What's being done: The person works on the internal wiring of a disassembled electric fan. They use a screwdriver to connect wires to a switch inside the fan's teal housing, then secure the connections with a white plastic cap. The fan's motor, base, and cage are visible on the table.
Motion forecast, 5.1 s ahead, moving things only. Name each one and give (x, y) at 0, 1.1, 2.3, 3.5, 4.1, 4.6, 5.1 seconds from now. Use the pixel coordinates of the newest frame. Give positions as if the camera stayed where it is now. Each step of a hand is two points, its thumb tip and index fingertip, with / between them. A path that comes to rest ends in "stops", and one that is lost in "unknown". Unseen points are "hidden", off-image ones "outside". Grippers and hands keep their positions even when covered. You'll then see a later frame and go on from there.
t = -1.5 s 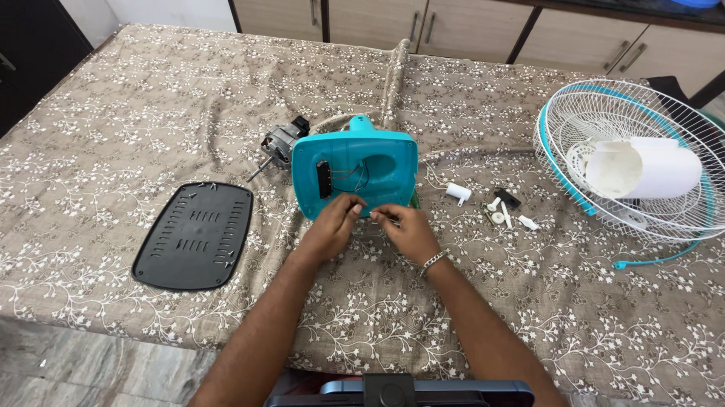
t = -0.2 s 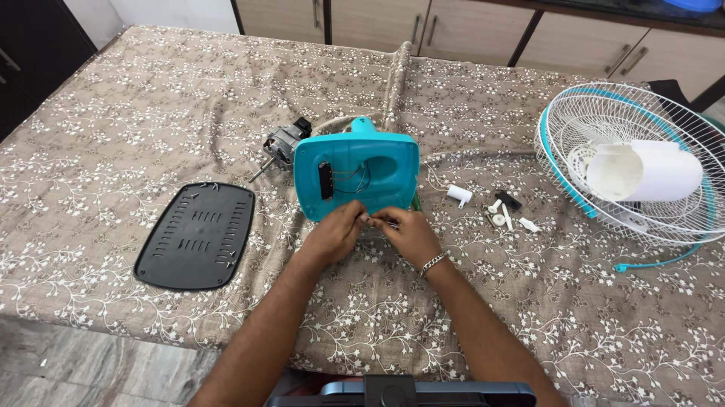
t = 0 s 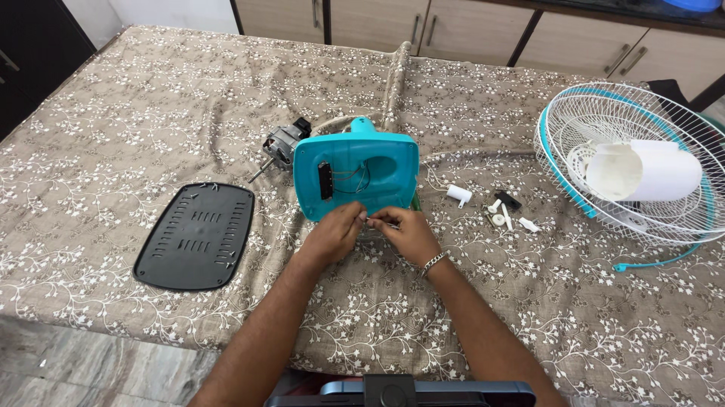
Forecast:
right hand: (372, 223)/(372, 219) (380, 211)/(379, 212) (383, 217)/(376, 218) (379, 226)/(375, 230) stops

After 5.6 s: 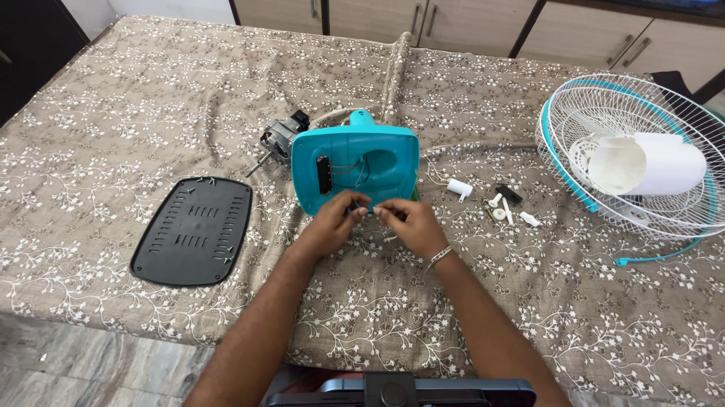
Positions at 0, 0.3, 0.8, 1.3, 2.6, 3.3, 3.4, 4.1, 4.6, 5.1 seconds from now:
white cylindrical capacitor with leads: (410, 247) (412, 246) (411, 247) (411, 247) hidden hidden hidden hidden (430, 234) (430, 234)
left hand: (365, 212)/(366, 204) (364, 214)/(364, 204) (362, 209)/(358, 209) (362, 219)/(363, 211) (365, 215)/(360, 213) (363, 219)/(363, 212) (364, 218)/(362, 212) (347, 196)/(338, 189) (340, 193)/(335, 182) (350, 192)/(349, 180)
right hand: (379, 214)/(377, 211) (379, 215)/(375, 217) (371, 217)/(374, 210) (378, 217)/(375, 220) (374, 219)/(375, 212) (375, 216)/(373, 219) (377, 219)/(377, 217) (379, 211)/(386, 206) (361, 197)/(359, 182) (356, 184)/(357, 178)

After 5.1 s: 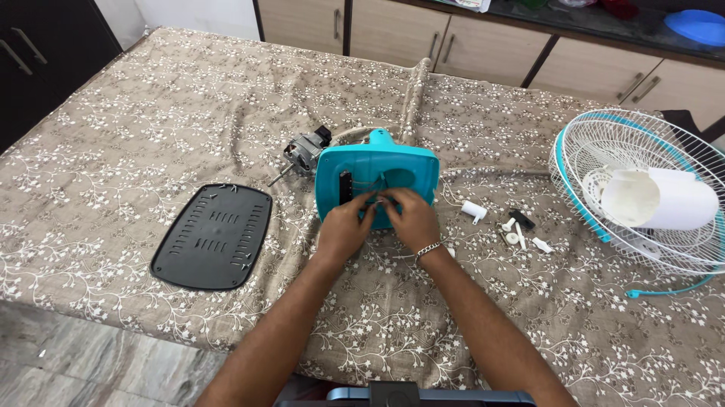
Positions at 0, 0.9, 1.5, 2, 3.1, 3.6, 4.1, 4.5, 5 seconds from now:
teal fan base housing: (377, 184) (377, 184) (377, 184) (377, 184) (377, 184) (377, 184) (383, 188) (376, 216) (378, 217)
thin fan wires: (377, 193) (384, 194) (380, 194) (382, 196) (383, 185) (382, 194) (382, 194) (380, 221) (390, 219)
left hand: (375, 206)/(374, 195) (386, 204)/(379, 189) (374, 201)/(375, 197) (377, 208)/(375, 198) (380, 187)/(379, 178) (376, 200)/(363, 198) (332, 178)/(331, 177) (323, 205)/(321, 199) (381, 230)/(386, 217)
right hand: (381, 199)/(382, 193) (391, 197)/(389, 191) (387, 203)/(386, 196) (389, 206)/(391, 201) (389, 188)/(387, 188) (388, 193)/(389, 190) (389, 193)/(390, 190) (388, 216)/(389, 211) (389, 223)/(390, 218)

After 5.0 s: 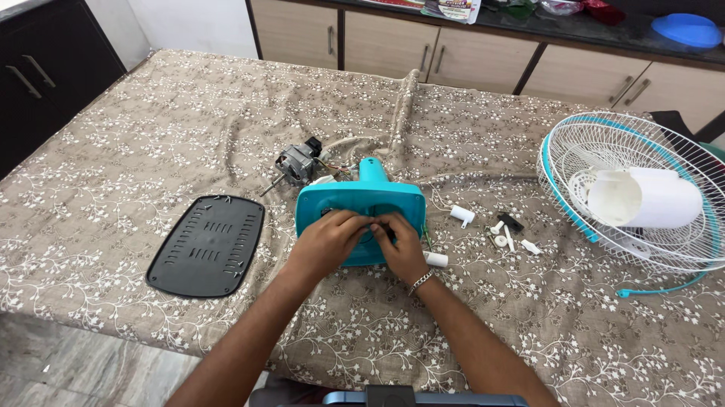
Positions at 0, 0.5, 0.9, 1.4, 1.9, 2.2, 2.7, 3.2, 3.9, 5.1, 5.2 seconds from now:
left hand: (364, 233)/(368, 221) (364, 215)/(364, 210) (363, 212)/(362, 213) (364, 216)/(364, 206) (361, 224)/(364, 216) (363, 218)/(362, 217) (363, 224)/(364, 215) (362, 219)/(361, 217) (367, 226)/(365, 220) stops

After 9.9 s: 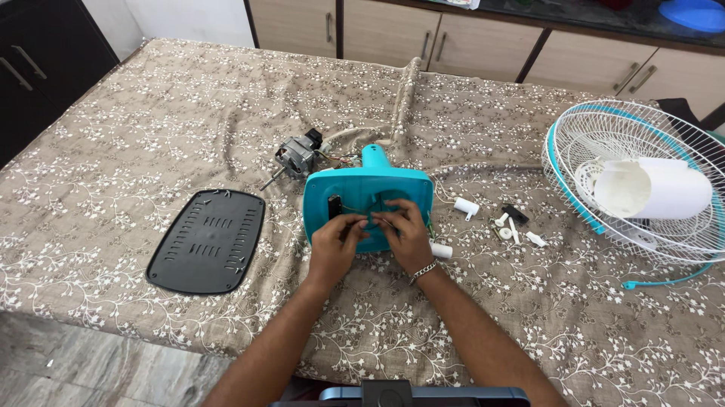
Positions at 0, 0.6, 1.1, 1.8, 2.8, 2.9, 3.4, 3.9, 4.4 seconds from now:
green-handled screwdriver: (431, 227) (431, 227) (431, 227) (431, 227) (431, 227) (431, 227) (431, 227) (451, 208) (473, 188)
left hand: (362, 224)/(364, 219) (373, 231)/(371, 224) (366, 230)/(363, 223) (365, 232)/(363, 222) (365, 223)/(370, 216) (367, 225)/(373, 218) (375, 217)/(378, 212) (381, 218)/(385, 211) (372, 219)/(375, 213)
right hand: (381, 222)/(377, 213) (381, 228)/(371, 209) (378, 228)/(375, 219) (373, 230)/(377, 222) (376, 226)/(386, 220) (378, 225)/(386, 221) (440, 194)/(444, 199) (425, 223)/(429, 213) (467, 183)/(462, 177)

